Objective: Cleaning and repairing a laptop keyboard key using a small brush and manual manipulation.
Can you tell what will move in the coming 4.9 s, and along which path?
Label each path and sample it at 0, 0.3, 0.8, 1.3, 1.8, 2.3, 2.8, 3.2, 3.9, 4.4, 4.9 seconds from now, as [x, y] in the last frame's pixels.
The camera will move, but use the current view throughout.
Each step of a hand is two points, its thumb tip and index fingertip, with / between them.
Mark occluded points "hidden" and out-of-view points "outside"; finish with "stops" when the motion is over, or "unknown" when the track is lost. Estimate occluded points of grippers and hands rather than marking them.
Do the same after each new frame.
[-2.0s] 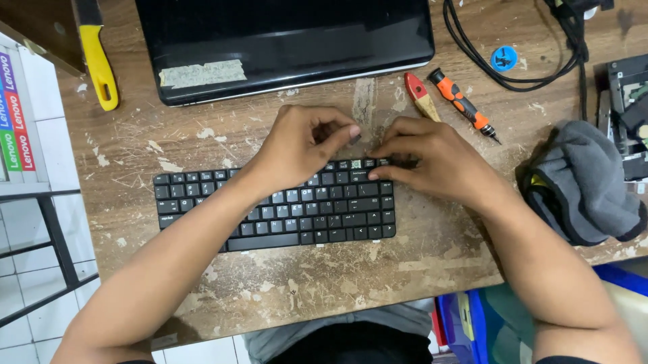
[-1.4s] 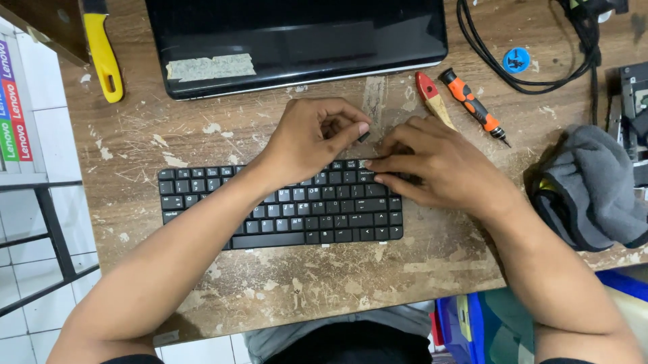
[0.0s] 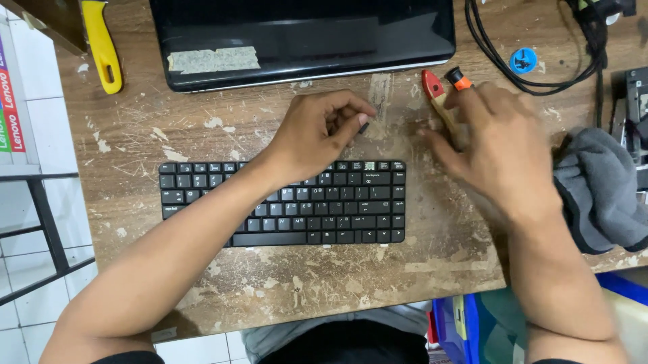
small wooden brush with red-tipped handle: [441, 102] [433, 116] [411, 148] [419, 162] [409, 168] [414, 164] [412, 161] [407, 164] [431, 133] [431, 136] [431, 150]
left hand: [362, 125]/[376, 119] [361, 123]/[376, 118] [355, 109]/[371, 89] [356, 107]/[371, 88] [354, 109]/[371, 89] [357, 110]/[371, 90] [357, 110]/[373, 91] [355, 110]/[372, 91] [362, 118]/[372, 91] [357, 132]/[377, 90] [370, 133]/[374, 115]
right hand: [422, 134]/[453, 110] [447, 148]/[463, 140] [380, 157]/[393, 144] [382, 164]/[392, 152] [378, 177]/[382, 163] [385, 168]/[387, 155] [384, 176]/[386, 162] [376, 175]/[378, 163] [393, 131]/[408, 119] [393, 129]/[408, 125] [389, 139]/[403, 136]

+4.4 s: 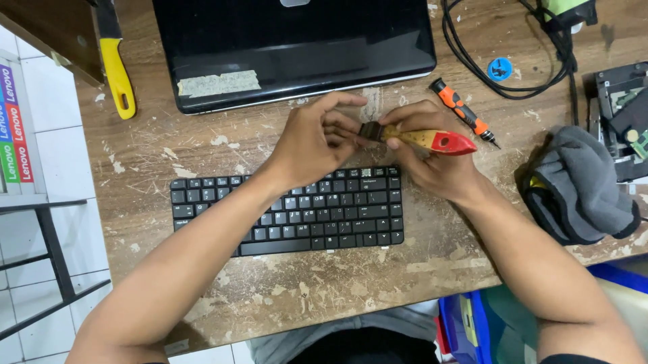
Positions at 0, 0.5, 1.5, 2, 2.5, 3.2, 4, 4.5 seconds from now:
small wooden brush with red-tipped handle: [418, 139] [419, 152] [440, 160] [434, 172] [434, 159] [435, 146] [437, 135] [423, 155]
left hand: [352, 141]/[367, 102] [364, 141]/[366, 124] [365, 156]/[373, 136] [367, 158]/[376, 135] [368, 160]/[370, 136] [368, 158]/[369, 141] [369, 157]/[368, 139] [357, 149]/[370, 122]
right hand: [384, 135]/[397, 130] [381, 144]/[394, 140] [405, 152]/[417, 155] [403, 161]/[409, 168] [393, 155]/[405, 156] [399, 143]/[409, 139] [406, 126]/[416, 128] [390, 150]/[398, 149]

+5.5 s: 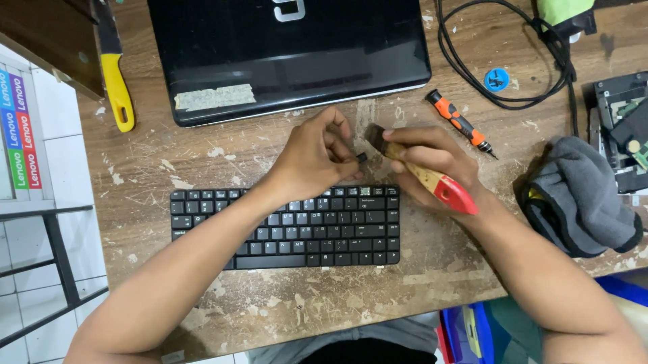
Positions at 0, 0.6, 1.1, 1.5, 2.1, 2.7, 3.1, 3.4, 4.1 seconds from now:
small black keycap: [361, 158] [362, 149] stops
left hand: [358, 168]/[351, 142] [356, 159]/[367, 138] [361, 154]/[369, 137] [360, 154]/[365, 136] [360, 155]/[363, 140] [359, 154]/[363, 140] [356, 153]/[363, 138] [360, 154]/[366, 132] [359, 151]/[368, 130]

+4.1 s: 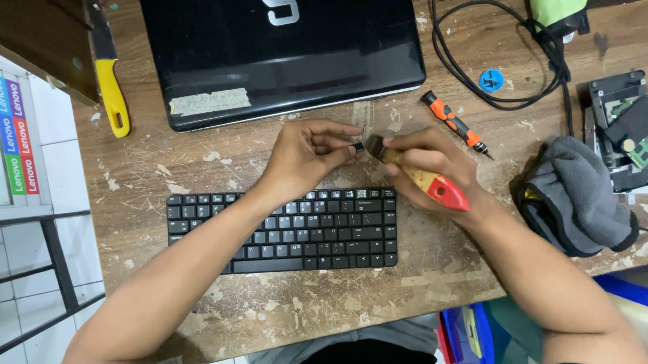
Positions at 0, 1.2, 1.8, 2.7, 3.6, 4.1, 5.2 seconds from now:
small wooden brush with red-tipped handle: [417, 175] [421, 179] [399, 137] [378, 140] stops
small black keycap: [358, 148] [358, 151] [365, 154] [371, 173] hidden hidden [354, 192]
left hand: [355, 154]/[364, 133] [347, 157]/[348, 134] [356, 158]/[358, 143] [369, 177]/[376, 184] [356, 199]/[340, 197] [346, 204]/[337, 199] [350, 198]/[338, 200]
right hand: [389, 163]/[395, 159] [388, 167]/[394, 164] [396, 154]/[414, 150] [373, 191]/[369, 176] [375, 191]/[374, 186] [372, 191]/[366, 178] [362, 196]/[366, 188]

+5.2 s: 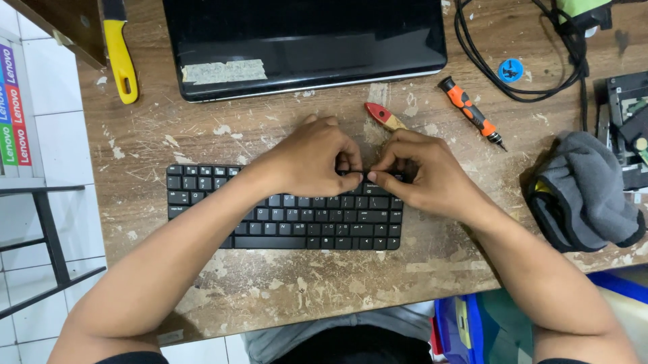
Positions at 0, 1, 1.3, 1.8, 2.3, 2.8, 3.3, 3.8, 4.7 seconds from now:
left hand: [362, 181]/[349, 182] [364, 182]/[350, 184] [364, 181]/[350, 185] [366, 180]/[351, 183] [366, 175]/[352, 179] [366, 178]/[352, 181] [376, 177]/[356, 181] [376, 174]/[356, 181] [373, 169]/[343, 180]
right hand: [373, 179]/[377, 171] [370, 173]/[372, 170] [373, 174]/[370, 158] [371, 172]/[388, 159] [388, 143]/[372, 151] [372, 176]/[370, 175] [386, 171]/[380, 175] [394, 173]/[386, 179] [391, 173]/[388, 177]

